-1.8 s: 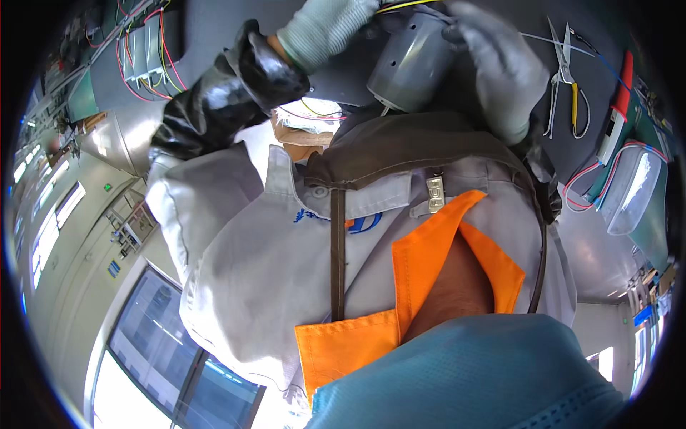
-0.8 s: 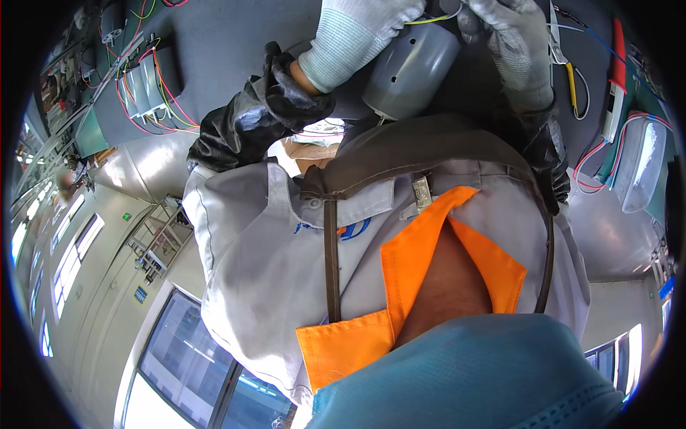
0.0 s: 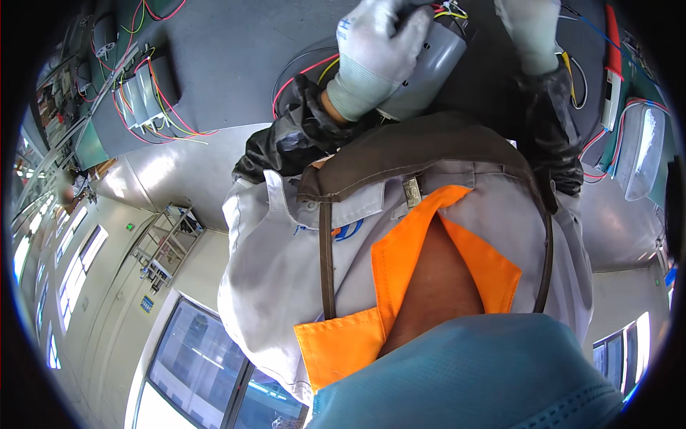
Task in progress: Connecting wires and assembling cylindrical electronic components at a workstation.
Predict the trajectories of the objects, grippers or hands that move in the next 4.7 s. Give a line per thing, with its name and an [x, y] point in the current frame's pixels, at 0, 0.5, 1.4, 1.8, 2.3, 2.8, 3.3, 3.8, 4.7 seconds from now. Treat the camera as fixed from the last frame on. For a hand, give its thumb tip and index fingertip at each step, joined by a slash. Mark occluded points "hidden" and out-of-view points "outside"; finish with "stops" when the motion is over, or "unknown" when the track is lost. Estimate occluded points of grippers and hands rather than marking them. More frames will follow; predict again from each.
gray cylindrical motor with wires: [427, 69] [406, 76] [417, 68] [426, 74] [425, 69] [428, 79] [409, 118] [415, 21] hidden
scissors with yellow handle: [565, 58] [565, 58] [552, 80] [558, 98] [593, 92] [541, 64] [552, 60] [570, 85] [570, 85]
blue cable with alligator clip: [557, 6] [557, 6] [557, 6] [557, 6] [557, 6] [557, 6] [557, 6] [557, 6] [422, 44]
white zip tie: [454, 8] [453, 28] hidden hidden hidden hidden hidden hidden hidden
left hand: [418, 11]/outside [417, 28]/[420, 12] [471, 9]/[470, 12] [479, 1]/outside outside outside [312, 73]/[359, 73] [427, 31]/outside [318, 131]/[329, 123]
right hand: outside [473, 6]/[458, 12] [523, 131]/[555, 105] [539, 137]/[564, 108] [603, 118]/[596, 74] [543, 81]/[530, 43] [537, 62]/[545, 35] [434, 11]/[438, 7] [494, 78]/[477, 62]

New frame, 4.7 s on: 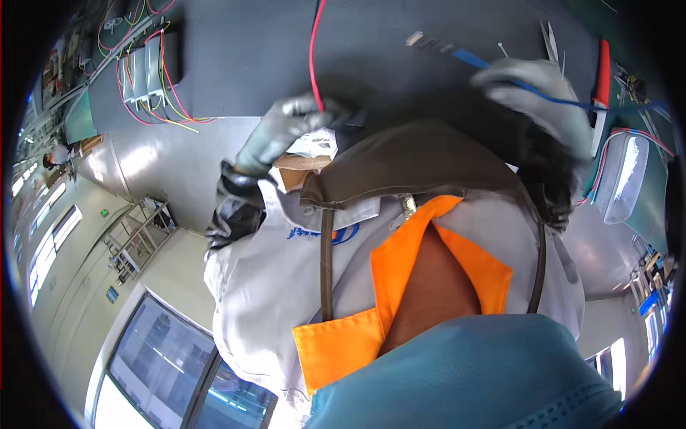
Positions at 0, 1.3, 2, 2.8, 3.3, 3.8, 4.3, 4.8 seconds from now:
gray cylindrical motor with wires: hidden hidden hidden hidden hidden hidden [410, 11] [404, 44]
red and white test probe: [601, 94] [601, 94] outside [600, 81] [608, 94] stops
blue cable with alligator clip: [439, 46] [473, 32] [452, 3] [462, 5] hidden hidden hidden hidden
left hand: [326, 112]/[336, 109] [434, 0]/[462, 6] outside outside outside outside outside [350, 32]/[366, 17]
right hand: [492, 94]/[480, 80] [491, 60]/[507, 17] outside [588, 115]/[609, 93] [550, 29]/[557, 21] unknown

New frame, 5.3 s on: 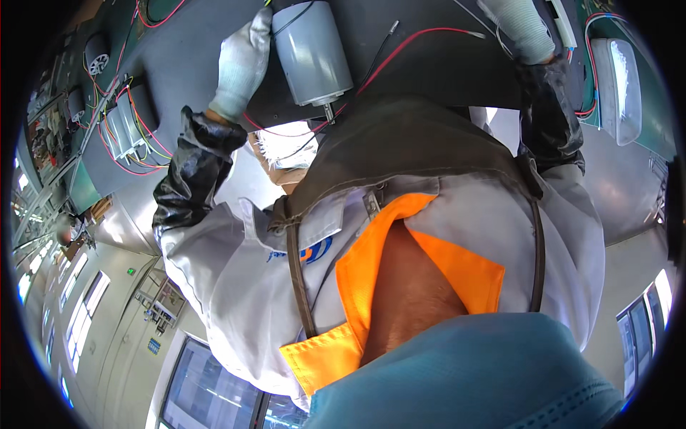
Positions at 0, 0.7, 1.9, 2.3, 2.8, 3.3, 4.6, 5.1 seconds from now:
gray cylindrical motor with wires: [311, 51] [340, 62] [337, 51] [339, 49] [339, 50] [339, 52] [344, 52] [355, 46]
white zip tie: [474, 16] [385, 37] [353, 4] outside outside outside outside outside
left hand: [272, 15]/[263, 33] [304, 13]/[301, 49] [328, 4]/[331, 5] [328, 3]/[332, 0] [328, 2]/outside outside outside [332, 4]/outside

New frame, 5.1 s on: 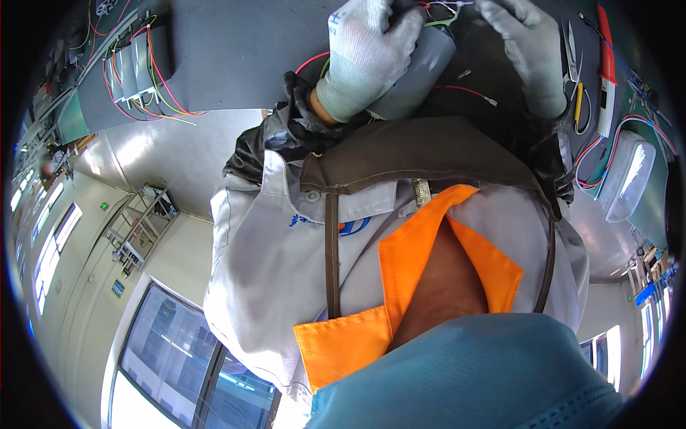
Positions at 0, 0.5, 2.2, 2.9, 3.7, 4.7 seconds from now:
scissors with yellow handle: [575, 77] [575, 77] [536, 71] [582, 94] stops
blue cable with alligator clip: [588, 23] [588, 23] [588, 23] [588, 23] [588, 23] [493, 2]
white zip tie: [454, 6] outside hidden hidden hidden hidden
left hand: [411, 10]/outside [447, 23]/[440, 8] outside [358, 85]/outside [284, 18]/[302, 7] outside
right hand: [479, 3]/outside outside [526, 92]/[530, 46] [534, 99]/[545, 75] [631, 113]/[632, 105] [530, 47]/outside

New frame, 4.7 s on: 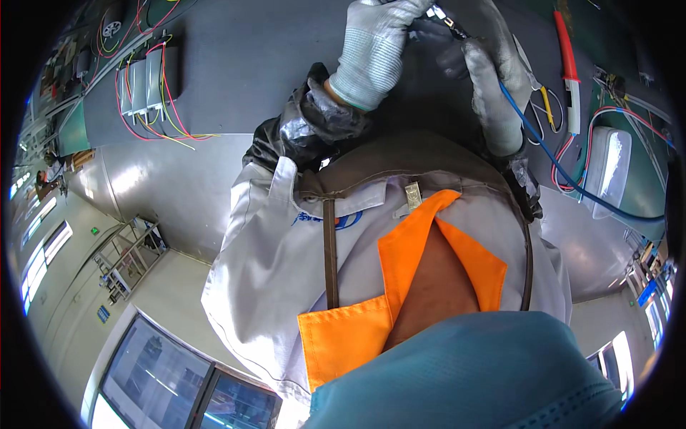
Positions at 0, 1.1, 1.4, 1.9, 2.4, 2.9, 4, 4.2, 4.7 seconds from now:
gray cylindrical motor with wires: hidden hidden hidden hidden hidden hidden outside [441, 10] [378, 71]
red and white test probe: [570, 73] [544, 35] [561, 47] outside [541, 25] [567, 91] stops
blue cable with alligator clip: [452, 27] [442, 32] [439, 35] [439, 31] [436, 37] [530, 53] stops
left hand: outside/[439, 7] [393, 3]/[415, 2] [390, 4]/[412, 7] [385, 5]/[412, 5] [400, 15]/[422, 15] outside outside outside [334, 26]/[341, 21]
right hand: [467, 46]/[475, 6] [531, 52]/[546, 38] [556, 78]/[563, 49] outside [559, 63]/[553, 27] [537, 65]/[528, 49] outside [439, 43]/[457, 23] [431, 64]/[429, 57]

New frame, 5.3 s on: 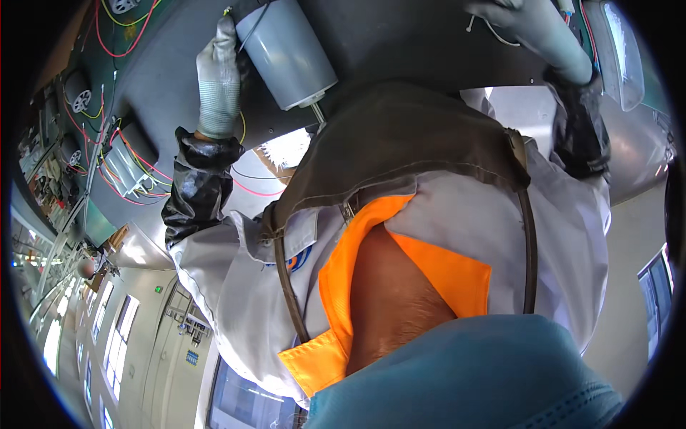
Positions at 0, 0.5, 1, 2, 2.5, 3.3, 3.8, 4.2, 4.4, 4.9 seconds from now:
gray cylindrical motor with wires: [287, 54] [309, 64] [329, 76] [344, 66] [359, 55] [354, 69] [357, 68] [356, 66] [358, 63] [351, 68]
scissors with yellow handle: outside outside outside outside outside outside outside [505, 59] [504, 29] [433, 15]
white zip tie: [473, 21] [392, 28] [317, 48] [345, 12] outside [379, 12] outside hidden hidden hidden
left hand: [225, 22]/[237, 51] [266, 12]/[267, 31] [272, 43]/[283, 55] [326, 4]/outside [334, 14]/outside [338, 35]/[345, 10] [360, 26]/outside outside outside outside
right hand: [470, 11]/outside [472, 21]/[460, 8] [345, 48]/[328, 31] outside outside outside outside [527, 87]/[524, 50] [511, 59]/[504, 20] [451, 28]/outside

